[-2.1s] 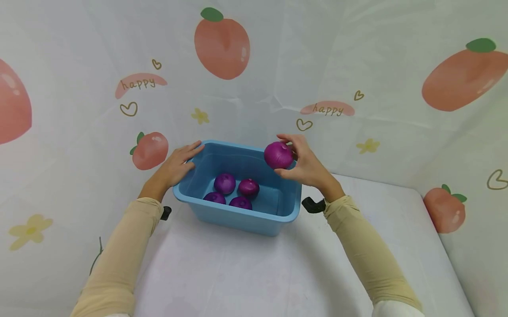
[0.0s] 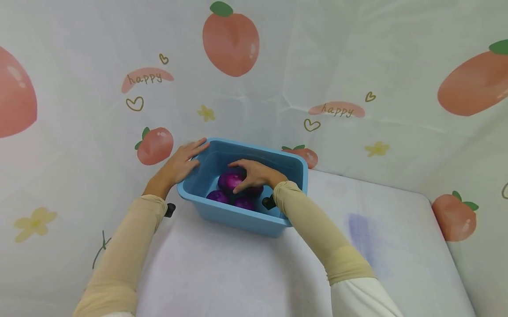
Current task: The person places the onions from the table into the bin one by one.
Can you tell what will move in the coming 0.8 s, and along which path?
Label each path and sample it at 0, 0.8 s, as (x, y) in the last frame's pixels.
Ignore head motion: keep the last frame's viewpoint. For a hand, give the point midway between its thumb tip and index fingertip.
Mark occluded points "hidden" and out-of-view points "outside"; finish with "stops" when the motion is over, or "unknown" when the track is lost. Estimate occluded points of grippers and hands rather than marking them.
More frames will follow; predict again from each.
purple onion: (232, 182) (234, 198)

